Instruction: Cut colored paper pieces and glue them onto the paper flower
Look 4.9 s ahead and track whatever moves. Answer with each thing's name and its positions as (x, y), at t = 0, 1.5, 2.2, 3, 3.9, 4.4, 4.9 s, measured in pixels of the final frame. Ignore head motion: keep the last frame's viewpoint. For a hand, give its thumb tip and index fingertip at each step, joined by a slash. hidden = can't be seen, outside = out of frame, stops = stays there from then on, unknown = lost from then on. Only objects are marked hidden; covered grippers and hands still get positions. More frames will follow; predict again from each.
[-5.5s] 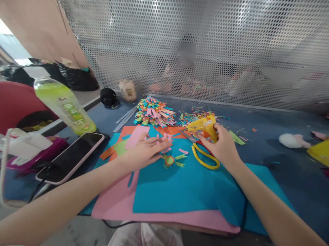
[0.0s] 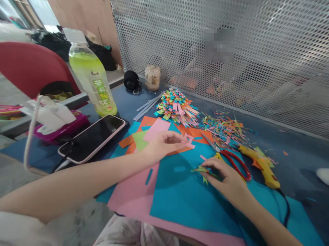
green, orange and blue paper flower: (204, 170) (204, 169) (204, 170) (213, 175) (211, 181) (211, 178) (207, 172)
small pink paper strip: (189, 146) (194, 163) (196, 165) (197, 174) (198, 175) (198, 175) (195, 162)
left hand: (189, 145)/(185, 143) (195, 161)/(196, 158) (196, 164)/(200, 155) (194, 190)/(209, 167) (198, 189)/(209, 183) (196, 185)/(211, 168) (195, 165)/(199, 144)
right hand: (202, 172)/(200, 166) (201, 173)/(201, 170) (201, 174)/(202, 172) (219, 179)/(209, 178) (219, 188)/(208, 185) (214, 180)/(209, 178) (204, 174)/(205, 174)

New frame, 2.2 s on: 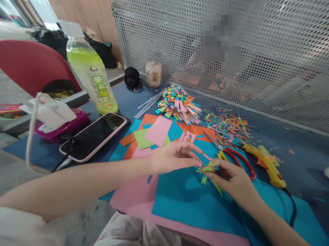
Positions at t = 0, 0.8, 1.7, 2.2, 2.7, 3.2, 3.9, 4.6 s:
green, orange and blue paper flower: (208, 170) (218, 175) (216, 182) (217, 179) (212, 172) (211, 171) (212, 171) (211, 175)
small pink paper strip: (199, 164) (201, 174) (202, 175) (202, 175) (199, 161) (199, 161) (199, 161) (199, 186)
left hand: (199, 163)/(204, 154) (198, 190)/(214, 167) (202, 189)/(214, 184) (200, 185)/(216, 168) (199, 164)/(202, 143) (197, 161)/(200, 143) (198, 160)/(199, 146) (201, 170)/(201, 146)
right hand: (204, 173)/(205, 171) (223, 179)/(213, 177) (223, 188)/(212, 185) (218, 180)/(213, 177) (207, 174)/(209, 173) (206, 173)/(208, 172) (206, 173)/(211, 173) (221, 174)/(207, 175)

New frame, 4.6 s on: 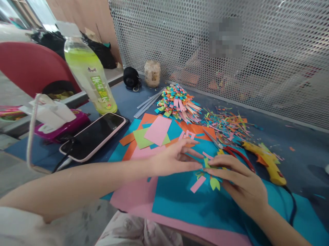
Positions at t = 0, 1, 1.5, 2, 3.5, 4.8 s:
yellow hot glue gun: (265, 157) hidden hidden hidden (241, 143) (240, 143)
green, orange and blue paper flower: (210, 173) (202, 165) (198, 149) (193, 145) (188, 142) (188, 142)
small pink paper strip: (198, 184) (195, 180) (197, 164) (197, 158) (195, 153) (194, 153)
left hand: (200, 168)/(200, 145) (200, 168)/(198, 150) (196, 152)/(190, 144) (193, 147)/(187, 146) (188, 143)/(182, 143) (188, 143)/(182, 143)
right hand: (220, 172)/(206, 173) (233, 153)/(238, 135) unknown

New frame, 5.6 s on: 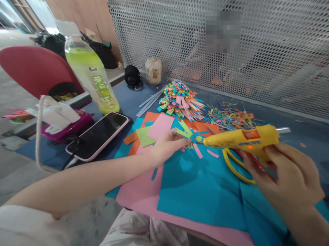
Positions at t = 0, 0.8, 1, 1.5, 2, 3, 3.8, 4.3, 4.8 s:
yellow hot glue gun: (249, 139) (250, 142) (253, 141) (251, 142) (253, 142) (249, 142) (267, 146) (278, 152) (278, 152)
green, orange and blue paper flower: (192, 139) (192, 139) (193, 139) (193, 139) (192, 138) (191, 134) (195, 137) (208, 164) (224, 168)
small pink paper strip: (198, 151) (199, 151) (200, 152) (200, 151) (200, 151) (196, 144) (202, 151) (207, 182) hidden
left hand: (192, 140)/(186, 141) (192, 140)/(186, 141) (193, 141)/(186, 141) (193, 139)/(186, 140) (192, 139)/(185, 140) (190, 135)/(184, 136) (195, 139)/(189, 139) (206, 165)/(200, 160) (204, 153)/(205, 166)
right hand: (244, 153)/(274, 141) (246, 156)/(278, 145) (248, 156)/(280, 148) (248, 157)/(277, 147) (249, 157)/(279, 147) (247, 155)/(266, 141) (262, 145)/(281, 149) (223, 162)/(216, 153) (228, 167)/(223, 166)

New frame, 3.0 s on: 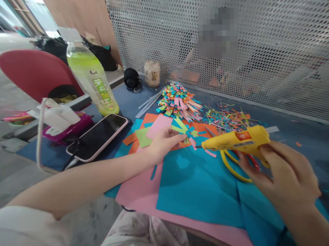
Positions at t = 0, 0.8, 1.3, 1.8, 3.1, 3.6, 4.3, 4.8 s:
yellow hot glue gun: (243, 141) (263, 146) (271, 150) stops
green, orange and blue paper flower: (188, 134) (192, 137) (205, 163) (220, 166) (220, 165) (223, 169) (219, 169) (219, 169)
small pink paper strip: (193, 143) (199, 150) (204, 180) hidden (220, 178) (220, 178) (219, 178) (217, 180)
left hand: (188, 135)/(182, 136) (192, 139)/(186, 139) (203, 164)/(198, 159) (201, 152)/(202, 165) (197, 188)/(209, 182) (203, 177)/(217, 185) (204, 170)/(218, 178) (205, 175)/(217, 181)
right hand: (242, 154)/(258, 140) (258, 144)/(277, 148) (220, 161)/(212, 152) (224, 166)/(219, 164) (229, 173)/(224, 165) (231, 177)/(220, 173) (228, 178)/(219, 171) (228, 177)/(220, 168)

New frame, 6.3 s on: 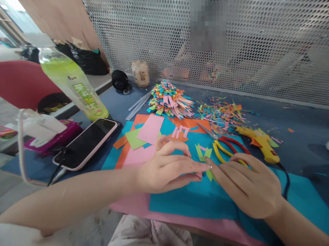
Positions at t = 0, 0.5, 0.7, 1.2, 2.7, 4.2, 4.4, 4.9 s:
green, orange and blue paper flower: (207, 163) (207, 164) (206, 164) (203, 172) (206, 171) (202, 170) stops
small pink paper strip: (199, 174) (199, 174) (201, 170) (196, 161) (194, 165) (196, 158) stops
left hand: (200, 175)/(204, 170) (196, 175)/(202, 172) (196, 177)/(202, 163) (194, 160)/(195, 142) (193, 161)/(200, 149) (192, 158)/(202, 153) (193, 160)/(201, 157) (192, 159)/(201, 156)
right hand: (221, 176)/(205, 166) (221, 172)/(206, 166) (216, 171)/(206, 167) (208, 168)/(210, 176) (208, 172)/(204, 171) (205, 166)/(210, 176) stops

